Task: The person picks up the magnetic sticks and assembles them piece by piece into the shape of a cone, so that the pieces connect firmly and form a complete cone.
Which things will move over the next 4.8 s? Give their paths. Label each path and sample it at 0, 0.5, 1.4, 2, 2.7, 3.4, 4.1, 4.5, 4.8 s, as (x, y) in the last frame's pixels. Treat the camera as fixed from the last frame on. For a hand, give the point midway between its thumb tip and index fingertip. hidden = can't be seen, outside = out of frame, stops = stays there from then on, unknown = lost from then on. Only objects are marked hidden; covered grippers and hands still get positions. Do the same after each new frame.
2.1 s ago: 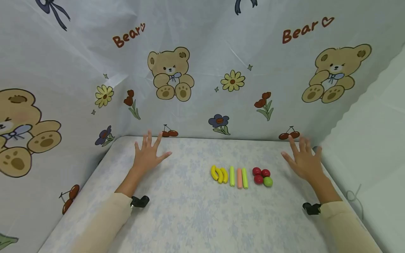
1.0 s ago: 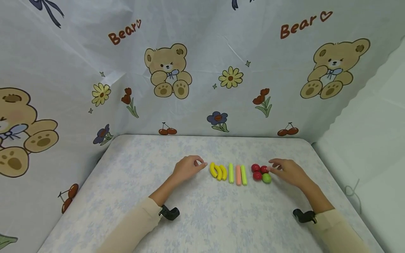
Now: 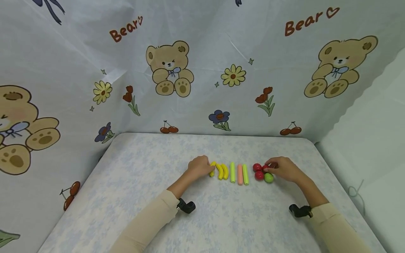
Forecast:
curved yellow magnetic stick: (213, 169) (209, 172) (206, 181) (211, 194) (210, 198) (209, 204) (208, 207) stops
red magnetic ball: (266, 168) (269, 165) (248, 175) (228, 185) (222, 188) (217, 191) stops
left hand: (214, 171) (211, 172) (210, 181) (214, 195) (214, 198) (211, 204) (217, 193) stops
right hand: (267, 169) (271, 167) (251, 177) (230, 187) (223, 190) (220, 193) (220, 192) (224, 185) (228, 175)

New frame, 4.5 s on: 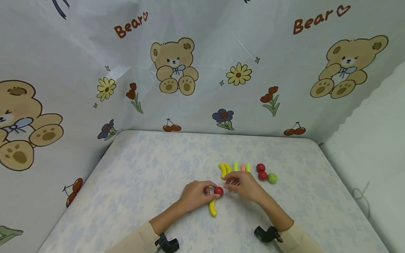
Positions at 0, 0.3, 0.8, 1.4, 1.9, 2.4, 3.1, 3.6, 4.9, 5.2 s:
curved yellow magnetic stick: (228, 167) (228, 167) (228, 167) (228, 170) (229, 170) (230, 172) (231, 188) (231, 193) (225, 188) (223, 187)
right hand: (228, 185) (232, 175) (231, 166) (230, 169) (230, 168) (230, 168) (230, 186) (229, 191) stops

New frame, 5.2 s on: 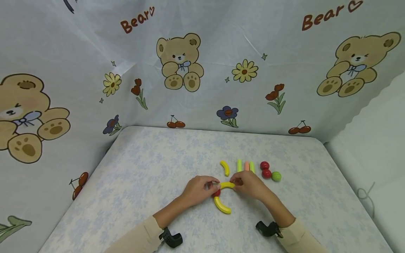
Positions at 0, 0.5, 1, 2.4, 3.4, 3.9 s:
green magnetic ball: (277, 176) (277, 176) (277, 176) (277, 175) (253, 174) (239, 183)
right hand: (235, 187) (231, 188) (244, 176) (279, 176) (254, 176) (241, 184)

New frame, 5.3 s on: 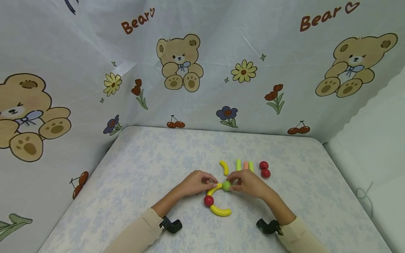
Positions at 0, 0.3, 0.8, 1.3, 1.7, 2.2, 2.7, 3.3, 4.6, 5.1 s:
curved yellow magnetic stick: (214, 189) (212, 191) (211, 191) (211, 191) (210, 188) (209, 187) (209, 187) (209, 187) (208, 188) (205, 196)
curved yellow magnetic stick: (225, 167) (225, 167) (225, 167) (225, 167) (224, 168) (225, 168) (228, 171) (234, 181) (232, 184) (226, 185)
red magnetic ball: (209, 201) (207, 204) (207, 203) (206, 203) (206, 200) (205, 199) (206, 199) (206, 199) (207, 200) (209, 210)
green magnetic ball: (227, 186) (224, 187) (223, 186) (222, 186) (221, 182) (221, 182) (221, 182) (221, 182) (218, 180) (214, 186)
right hand: (231, 187) (229, 188) (232, 176) (227, 164) (224, 165) (223, 165) (226, 169) (231, 180) (233, 187) (228, 186)

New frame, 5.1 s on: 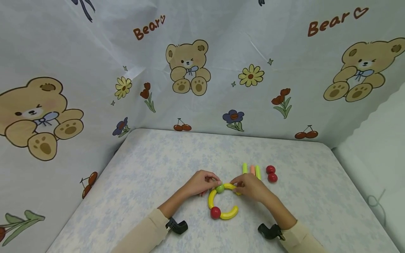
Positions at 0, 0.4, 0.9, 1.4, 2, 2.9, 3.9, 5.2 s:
curved yellow magnetic stick: (230, 214) (231, 215) (230, 216) (230, 214) (236, 206) (237, 199) stops
curved yellow magnetic stick: (211, 198) (211, 199) (211, 199) (209, 201) (213, 210) (217, 214) stops
curved yellow magnetic stick: (233, 188) (232, 188) (233, 188) (228, 185) (217, 184) (215, 187) stops
red magnetic ball: (216, 212) (216, 214) (215, 214) (217, 215) (228, 214) (233, 213) stops
green magnetic ball: (220, 188) (220, 189) (219, 189) (216, 190) (209, 195) (209, 200) stops
red magnetic ball: (272, 178) (272, 178) (272, 178) (272, 178) (272, 178) (272, 178) (272, 177) (262, 175)
right hand: (235, 189) (237, 187) (237, 207) (233, 217) (236, 209) (237, 201) (277, 176) (264, 178)

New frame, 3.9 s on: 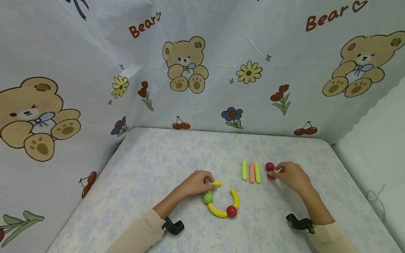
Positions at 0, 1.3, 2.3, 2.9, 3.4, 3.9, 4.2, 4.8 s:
red magnetic ball: (271, 174) (261, 173) (229, 182) (225, 183) stops
right hand: (276, 173) (263, 175) (232, 184) (228, 185) (238, 195) stops

